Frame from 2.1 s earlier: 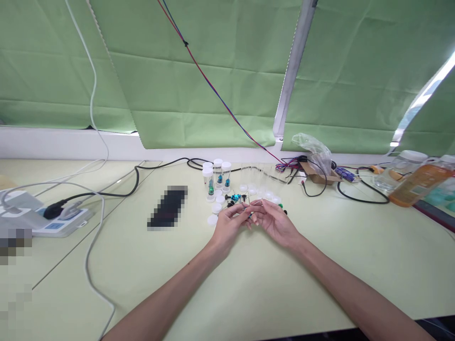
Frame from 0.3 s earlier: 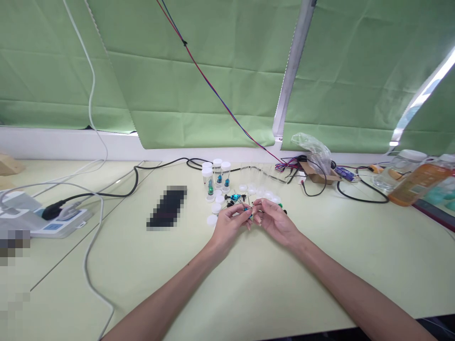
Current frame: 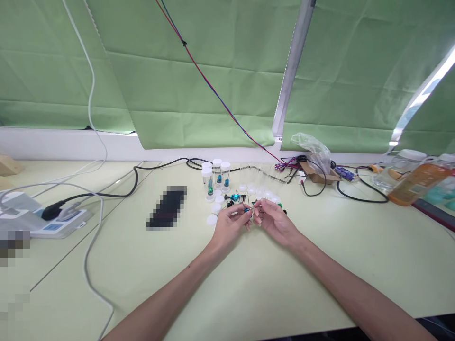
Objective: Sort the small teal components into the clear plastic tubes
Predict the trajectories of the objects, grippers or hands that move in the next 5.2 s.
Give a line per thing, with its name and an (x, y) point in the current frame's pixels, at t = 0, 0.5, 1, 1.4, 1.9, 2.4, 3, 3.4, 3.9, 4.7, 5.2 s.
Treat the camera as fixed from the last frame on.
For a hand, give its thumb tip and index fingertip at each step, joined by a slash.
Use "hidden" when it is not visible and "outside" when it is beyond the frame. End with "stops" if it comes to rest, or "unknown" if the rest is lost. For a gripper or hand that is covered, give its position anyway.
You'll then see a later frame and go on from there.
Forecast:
thin metal pin tool: (253, 211) (254, 210) (255, 210) (261, 201) (257, 201) (255, 205) stops

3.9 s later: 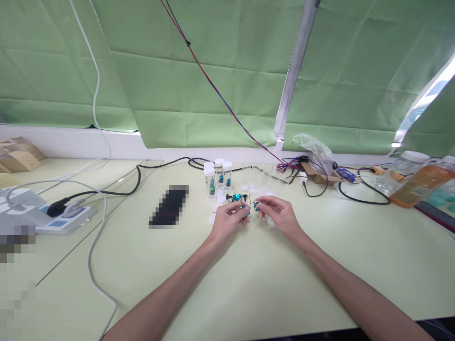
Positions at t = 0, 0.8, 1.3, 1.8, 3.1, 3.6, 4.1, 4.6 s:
right hand: (260, 205)/(256, 202) (261, 202)/(263, 211) (263, 201)/(261, 203) (260, 205)/(258, 200) (260, 203)/(261, 211) (260, 205)/(256, 202) (260, 205)/(256, 203) (261, 204)/(258, 207)

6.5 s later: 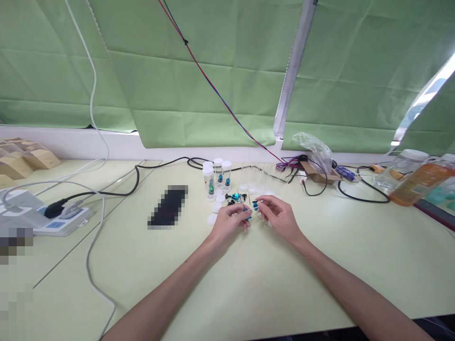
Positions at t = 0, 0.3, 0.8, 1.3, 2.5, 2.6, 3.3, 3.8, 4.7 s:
right hand: (260, 205)/(256, 202) (260, 205)/(256, 202) (259, 206)/(254, 201) (259, 205)/(255, 201) (259, 204)/(259, 212) stops

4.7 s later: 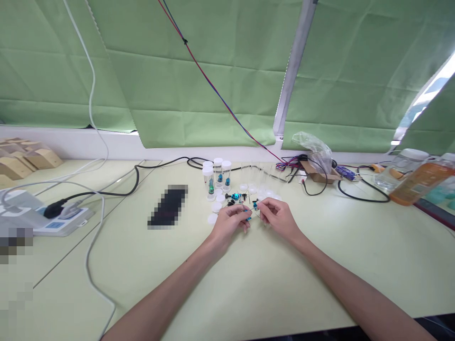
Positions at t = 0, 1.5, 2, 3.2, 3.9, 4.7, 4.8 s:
right hand: (258, 205)/(259, 213) (258, 204)/(260, 214) (258, 204)/(260, 214) (260, 202)/(261, 213) (260, 202)/(264, 216) stops

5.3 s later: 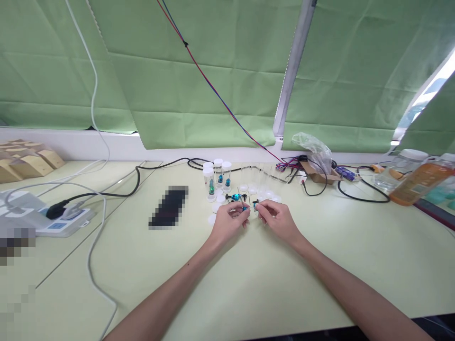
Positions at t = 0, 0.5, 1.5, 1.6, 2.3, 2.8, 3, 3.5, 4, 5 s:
small teal component: (245, 209) (241, 205) stops
thin metal pin tool: (256, 207) (256, 205) (251, 215) (249, 218) (248, 221) stops
small black component with stem: hidden (245, 211) (245, 211) (245, 211) (245, 211) (245, 211) (245, 211) (244, 212) (244, 213) (250, 219)
left hand: (253, 210)/(251, 210) (248, 206)/(244, 205) (247, 203)/(243, 203) (246, 202)/(242, 202) (245, 201)/(241, 202) (241, 199)/(230, 196) (242, 199)/(238, 196) (242, 197)/(242, 200) (238, 195)/(238, 199) (241, 197)/(239, 203)
right hand: (258, 206)/(258, 216) (259, 204)/(258, 210) (252, 211)/(255, 223) (250, 214)/(257, 228) (249, 220)/(249, 228) (249, 221)/(248, 226) (251, 217)/(249, 223) (253, 216)/(247, 209) (254, 220)/(240, 211) (255, 218)/(245, 216)

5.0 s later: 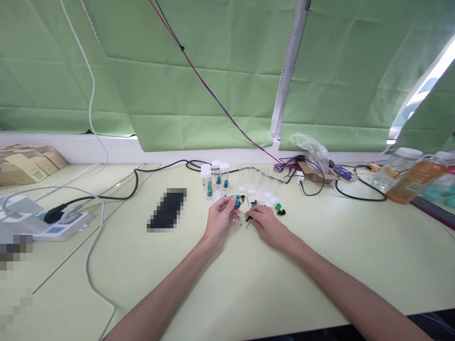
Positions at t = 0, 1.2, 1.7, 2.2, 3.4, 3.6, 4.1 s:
small black component with stem: (249, 220) (256, 211) (259, 205) (257, 206) stops
left hand: (239, 198)/(238, 204) (237, 196)/(234, 204) (243, 200)/(241, 202) (247, 204)/(245, 203) (249, 208)/(248, 204) stops
right hand: (254, 219)/(244, 217) (253, 213)/(250, 212) (256, 205)/(258, 202) (256, 207)/(253, 204) (254, 210)/(252, 206) stops

